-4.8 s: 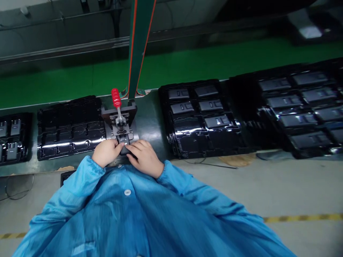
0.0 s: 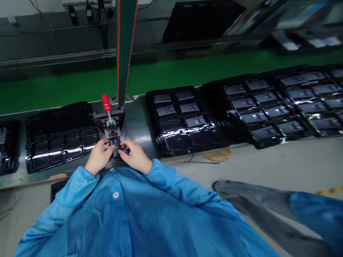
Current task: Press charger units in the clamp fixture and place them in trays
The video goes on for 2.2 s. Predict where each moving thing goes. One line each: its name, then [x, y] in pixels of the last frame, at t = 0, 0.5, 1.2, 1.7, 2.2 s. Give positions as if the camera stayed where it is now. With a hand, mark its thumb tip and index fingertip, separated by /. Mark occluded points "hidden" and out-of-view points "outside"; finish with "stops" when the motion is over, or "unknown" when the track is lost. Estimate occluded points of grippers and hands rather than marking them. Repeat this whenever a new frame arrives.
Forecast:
dark grey charger unit: [117, 148] [119, 159] [135, 160] [177, 124] [171, 125]
left hand: [116, 146]/[111, 142] [117, 157]/[113, 150] [131, 158]/[127, 149] [124, 162]/[121, 156] unknown
right hand: [120, 152]/[120, 147] [122, 155]/[122, 149] [140, 155]/[140, 148] [186, 123]/[192, 125] [182, 128]/[185, 126]

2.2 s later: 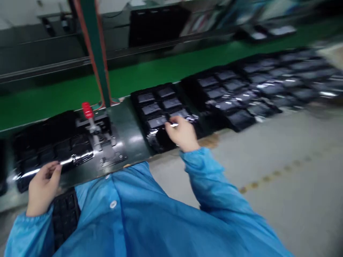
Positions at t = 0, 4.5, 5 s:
empty black plastic tray: [52, 150] hidden [306, 88]
right hand: [167, 123]/[169, 121] outside [293, 110]/[295, 108]

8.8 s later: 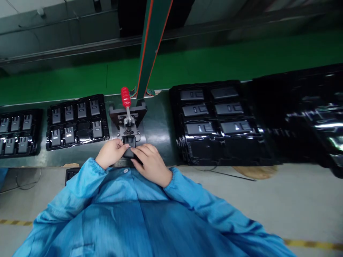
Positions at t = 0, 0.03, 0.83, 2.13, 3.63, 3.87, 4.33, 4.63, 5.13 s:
black tray of charger units: [77, 122] [77, 122] [77, 122] [77, 122] [86, 122] [89, 124] [92, 131] [94, 139] [99, 139]
left hand: [128, 145]/[122, 151] [128, 145]/[122, 151] [128, 145]/[122, 151] [128, 144]/[123, 151] [93, 145]/[91, 138] [91, 146]/[91, 142] [91, 154]/[91, 151] [90, 165]/[90, 161] [83, 159]/[81, 163]
right hand: [133, 159]/[130, 150] [133, 159]/[130, 150] [135, 158]/[130, 149] [134, 156]/[131, 147] [139, 152]/[138, 147] [139, 151]/[139, 146] [140, 151]/[140, 149] [121, 165]/[118, 165] [104, 173]/[99, 176]

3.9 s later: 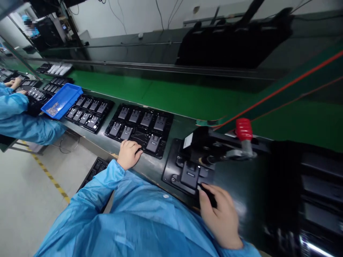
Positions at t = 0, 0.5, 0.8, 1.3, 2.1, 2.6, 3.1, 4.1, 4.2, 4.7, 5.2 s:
black tray of charger units: [139, 129] [138, 136] [136, 143] [138, 147] [128, 156] [127, 151] [122, 145] [94, 117] [93, 116] [91, 112] [90, 113]
left hand: [142, 151]/[142, 148] [138, 159]/[139, 156] [133, 168]/[135, 164] [127, 158]/[122, 159] [119, 169]/[115, 158] [113, 163]/[110, 151] [109, 155]/[105, 144] [87, 126]/[84, 121] [86, 126]/[83, 120] [83, 121]/[80, 116] [80, 119]/[78, 123]
right hand: [200, 191]/[200, 184] [204, 192]/[203, 189] [180, 192]/[177, 190] [159, 188]/[154, 188] [162, 188]/[159, 189] [166, 178]/[163, 178] [160, 160]/[168, 156] [108, 119]/[113, 119] [107, 119]/[112, 118] [105, 115]/[108, 115] [105, 116]/[108, 116]

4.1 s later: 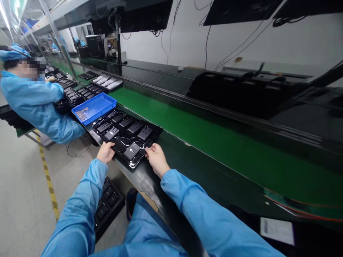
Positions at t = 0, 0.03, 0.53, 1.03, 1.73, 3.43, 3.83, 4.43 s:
black tray of charger units: [128, 137] [127, 136] [124, 130] [120, 130] [123, 130] [164, 164] [173, 164] [174, 165]
black tray of charger units: hidden hidden hidden hidden hidden [150, 187] [160, 189] [162, 190]
left hand: [115, 144]/[112, 136] [114, 143]/[111, 135] [111, 136]/[109, 129] [106, 131]/[102, 134] [100, 120]/[98, 121] [135, 151]/[133, 147] [135, 151]/[133, 147] [135, 152]/[131, 144]
right hand: [144, 146]/[148, 147] [143, 145]/[147, 146] [139, 138]/[142, 139] [135, 138]/[139, 139] [136, 140]/[139, 141] unknown

